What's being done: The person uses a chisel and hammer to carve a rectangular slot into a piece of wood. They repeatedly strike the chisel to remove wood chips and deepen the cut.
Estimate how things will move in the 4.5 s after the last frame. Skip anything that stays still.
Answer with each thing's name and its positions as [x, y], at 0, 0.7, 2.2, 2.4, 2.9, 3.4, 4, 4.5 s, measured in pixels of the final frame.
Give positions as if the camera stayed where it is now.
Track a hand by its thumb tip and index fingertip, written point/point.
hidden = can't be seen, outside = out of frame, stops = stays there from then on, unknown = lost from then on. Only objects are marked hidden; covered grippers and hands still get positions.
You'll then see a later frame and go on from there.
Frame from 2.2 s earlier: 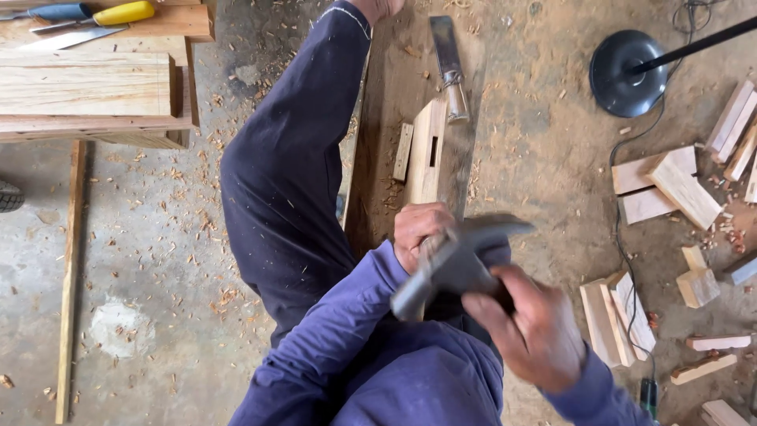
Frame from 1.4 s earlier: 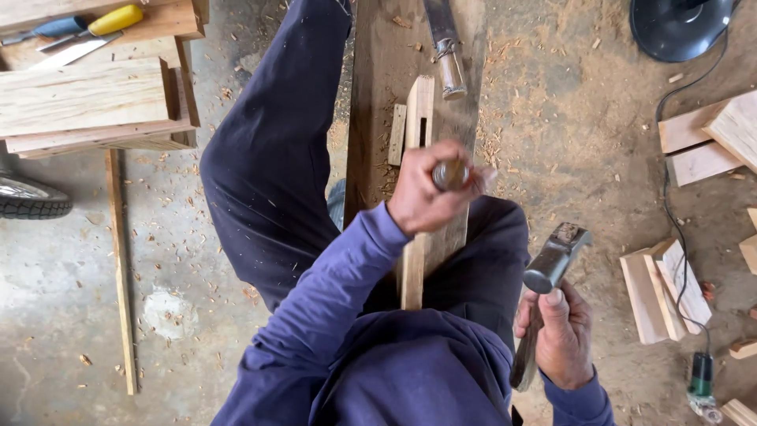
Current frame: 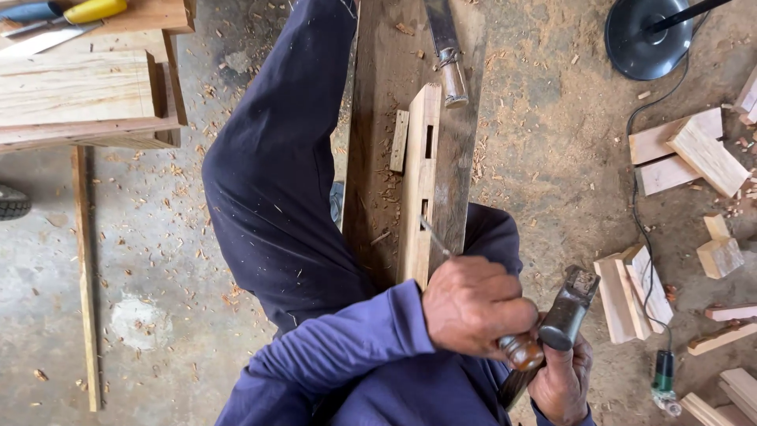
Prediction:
claw hammer with dark handle: [551, 337] [548, 349] [541, 327] [549, 342] [559, 353] [537, 380] [461, 275] [521, 312]
wooden-handled chisel: [479, 298] [448, 274] [461, 230] [457, 301] [456, 280] [429, 265] [438, 279] [444, 288]
left hand: [534, 335]/[512, 314] [501, 299]/[476, 290] [499, 243]/[469, 235] [495, 335]/[482, 323] [498, 318]/[480, 298] [470, 264]/[448, 261] [473, 270]/[458, 245] [470, 325]/[467, 305]
right hand: [557, 337]/[536, 325] [559, 357]/[535, 340] [550, 332]/[524, 333] [553, 343]/[527, 345] [564, 357]/[539, 344] [551, 375]/[539, 353] [467, 310]/[479, 298] [523, 327]/[510, 316]

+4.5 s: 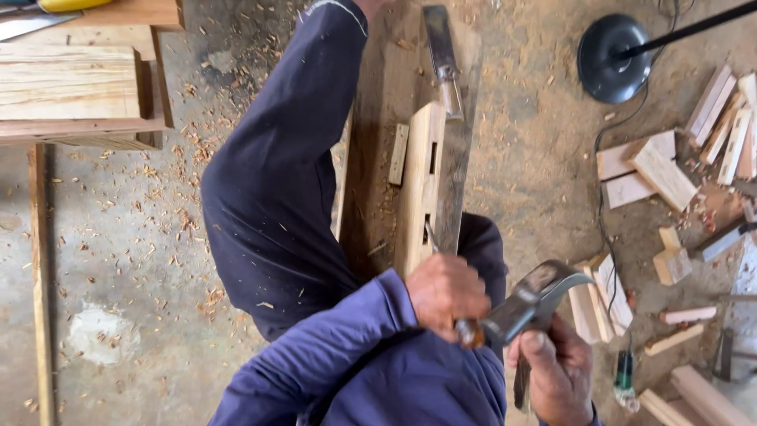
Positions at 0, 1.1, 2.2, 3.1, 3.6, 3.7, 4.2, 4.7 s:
claw hammer with dark handle: [532, 317] [459, 243] stops
wooden-handled chisel: [451, 290] [490, 233] [459, 308] [458, 297] [435, 293] [433, 297] [440, 299] [440, 291]
left hand: [476, 327]/[474, 307] [538, 279]/[546, 242] [450, 365]/[499, 320] [471, 299]/[487, 292] [454, 293]/[448, 298] [455, 311]/[441, 302] [473, 304]/[440, 295] [477, 307]/[447, 297]
right hand: [530, 329]/[515, 316] [608, 292]/[581, 188] [473, 338]/[461, 349] [480, 289]/[465, 306] [449, 293]/[428, 317] [447, 296]/[424, 326] [453, 292]/[434, 315] [454, 285]/[439, 310]

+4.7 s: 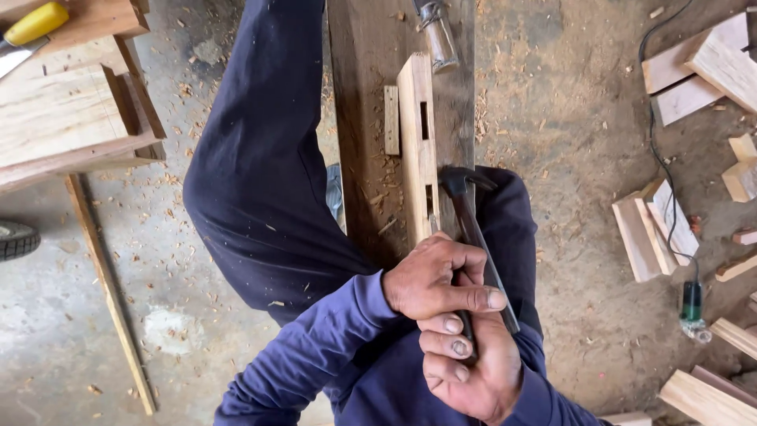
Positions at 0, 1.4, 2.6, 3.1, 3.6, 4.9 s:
wooden-handled chisel: [454, 290] [446, 294] [443, 280] [455, 298] [449, 301] [442, 280]
left hand: [495, 310]/[463, 296] [492, 284]/[455, 286] [485, 285]/[461, 277] [508, 351]/[469, 315] [501, 316]/[459, 299] [489, 315]/[449, 289]
right hand: [471, 279]/[455, 310] [456, 285]/[437, 308] [455, 274]/[437, 308] [480, 306]/[456, 344] [466, 296]/[444, 322] [449, 287]/[438, 319]

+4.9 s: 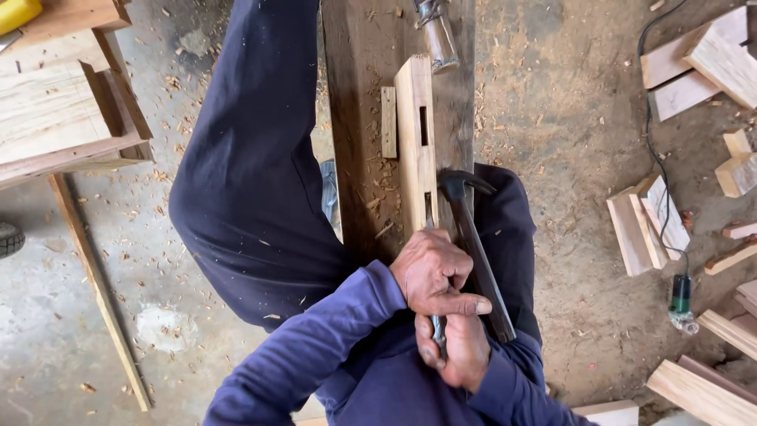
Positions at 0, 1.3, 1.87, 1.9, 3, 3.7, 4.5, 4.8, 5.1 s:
wooden-handled chisel: [435, 284] [447, 306] [436, 300] [435, 298] [433, 283] [445, 302] [455, 290] [461, 285] [451, 320]
left hand: [482, 318]/[443, 293] [498, 344]/[456, 318] [477, 329]/[441, 298] [476, 329]/[440, 296] [472, 355]/[442, 303] [491, 345]/[453, 310] [490, 261]/[458, 262] [492, 225]/[464, 245] [485, 304]/[455, 305]
right hand: [443, 291]/[432, 322] [462, 313]/[448, 340] [446, 295]/[428, 312] [445, 294]/[428, 308] [432, 321]/[425, 329] [467, 299]/[441, 321] [474, 262]/[444, 288] [461, 255]/[451, 277] [463, 307]/[447, 339]

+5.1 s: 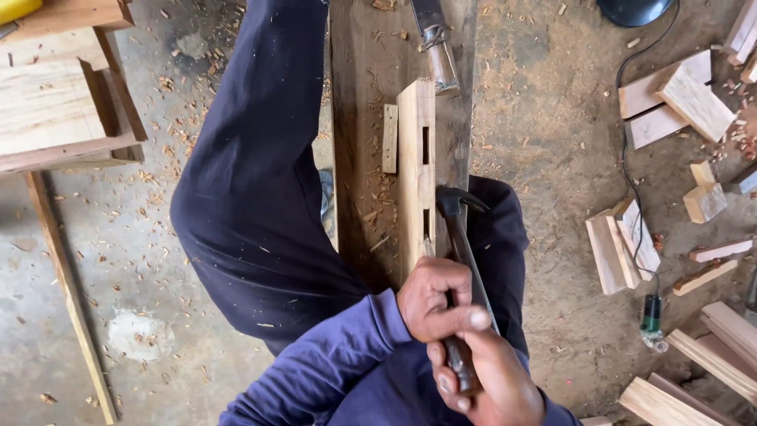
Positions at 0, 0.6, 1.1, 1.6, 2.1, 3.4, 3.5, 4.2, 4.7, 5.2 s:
wooden-handled chisel: [450, 325] [458, 315] [466, 307] [462, 303] [431, 293] [451, 287] [489, 265] [455, 312] stops
left hand: [486, 314]/[455, 311] [453, 346]/[486, 301] [501, 320]/[502, 288] [497, 322]/[486, 309] [469, 312]/[455, 289] [478, 259]/[461, 254] [485, 251]/[472, 247] [502, 331]/[474, 315] [480, 326]/[460, 296] [490, 294]/[476, 291]
right hand: [460, 312]/[442, 342] [459, 365]/[473, 315] [487, 423]/[494, 399] outside/[466, 407] [427, 280]/[419, 286] unknown

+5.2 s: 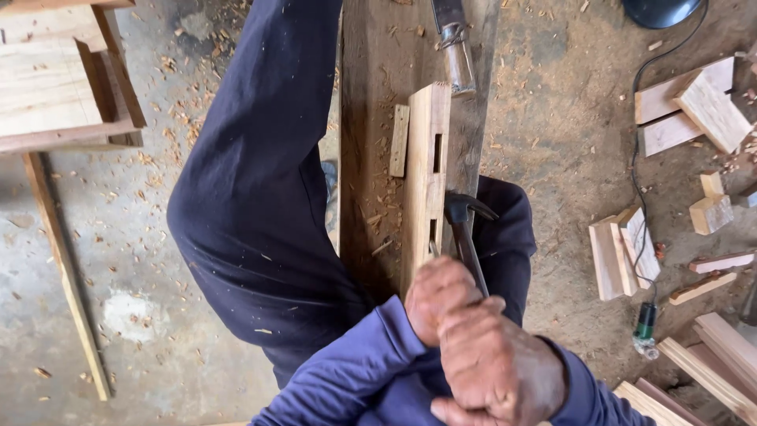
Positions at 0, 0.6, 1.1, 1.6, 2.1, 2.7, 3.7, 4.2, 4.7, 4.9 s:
wooden-handled chisel: [459, 319] [453, 325] [453, 318] [470, 312] [468, 314] [455, 319] [471, 338] [486, 295] [454, 130] [451, 137]
left hand: [494, 304]/[481, 299] [502, 324]/[478, 310] [501, 321]/[475, 299] [498, 306]/[475, 298] [500, 315]/[481, 304] [509, 329]/[480, 308] [500, 330]/[481, 323] [487, 290]/[487, 267] [488, 164]/[451, 85] [479, 158]/[440, 87]
right hand: [439, 402]/[496, 387] outside/[456, 414] [426, 411]/[469, 386] [454, 379]/[496, 382] [440, 412]/[486, 403] outside/[464, 409] outside/[485, 416] [466, 340]/[485, 338] [447, 60]/[453, 119] [437, 60]/[446, 109]

